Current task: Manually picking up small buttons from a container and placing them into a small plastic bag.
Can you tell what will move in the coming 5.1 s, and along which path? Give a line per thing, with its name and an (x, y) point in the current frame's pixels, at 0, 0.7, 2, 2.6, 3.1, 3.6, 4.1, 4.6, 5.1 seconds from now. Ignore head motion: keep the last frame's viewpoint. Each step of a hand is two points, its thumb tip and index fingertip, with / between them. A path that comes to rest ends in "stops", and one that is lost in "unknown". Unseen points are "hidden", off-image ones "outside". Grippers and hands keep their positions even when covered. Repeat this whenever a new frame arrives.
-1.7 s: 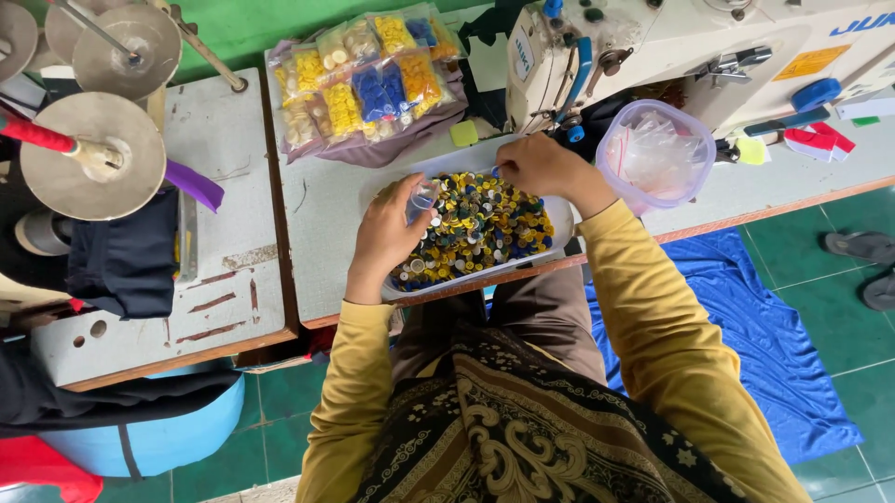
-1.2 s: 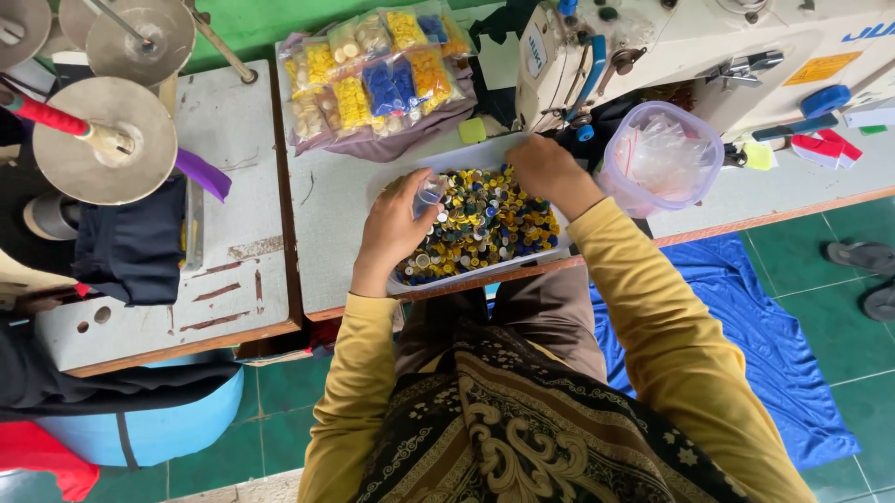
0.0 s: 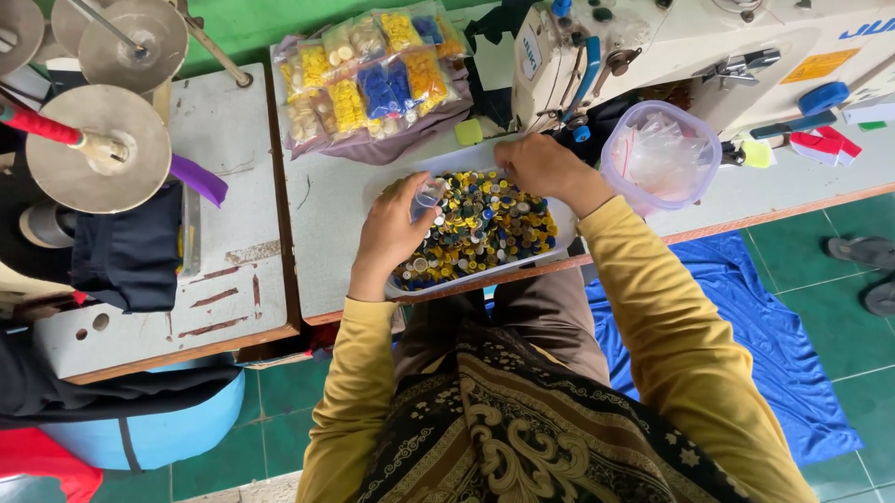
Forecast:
right hand: (506, 164)/(517, 172) (512, 173)/(513, 178) (489, 188)/(488, 191) (491, 202)/(489, 201) (491, 209)/(490, 213) (503, 196)/(508, 200) (450, 183)/(437, 191) (530, 208)/(521, 196) (484, 194)/(471, 183)

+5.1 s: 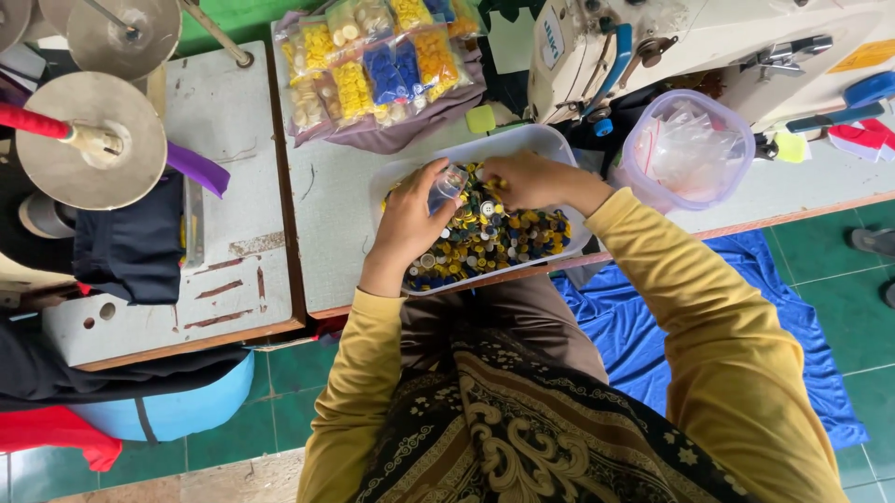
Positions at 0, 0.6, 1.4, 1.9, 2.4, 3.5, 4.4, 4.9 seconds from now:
left hand: (458, 201)/(448, 162) (459, 202)/(447, 161) (458, 202)/(448, 162) (457, 202)/(446, 162) (453, 189)/(430, 149) stops
right hand: (495, 188)/(481, 175) (548, 205)/(555, 209) (545, 201)/(549, 198) (519, 209)/(520, 197) (505, 179)/(513, 176) (551, 250)/(549, 257) (518, 182)/(512, 181) (500, 168)/(499, 167)

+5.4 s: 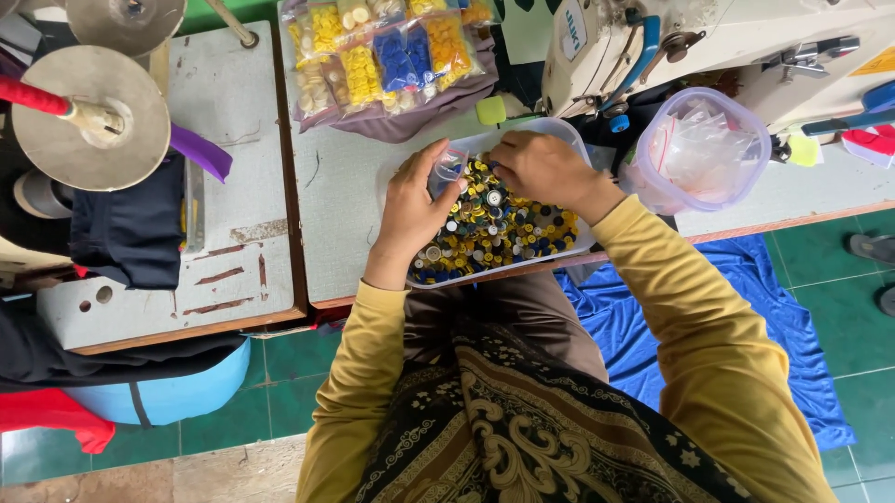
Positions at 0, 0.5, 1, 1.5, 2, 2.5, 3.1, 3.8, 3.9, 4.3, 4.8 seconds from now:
small blue button: (491, 166) (459, 170) (461, 169) (462, 169) (461, 169) hidden hidden hidden hidden hidden hidden
right hand: (495, 169)/(495, 163) (472, 163)/(454, 162) (507, 208)/(508, 206) (561, 192)/(561, 195) (524, 181)/(525, 187) (464, 161)/(447, 166) (529, 155)/(526, 164) (526, 185)/(519, 182) (524, 185)/(517, 180) (528, 177)/(522, 172) (515, 178)/(520, 179)

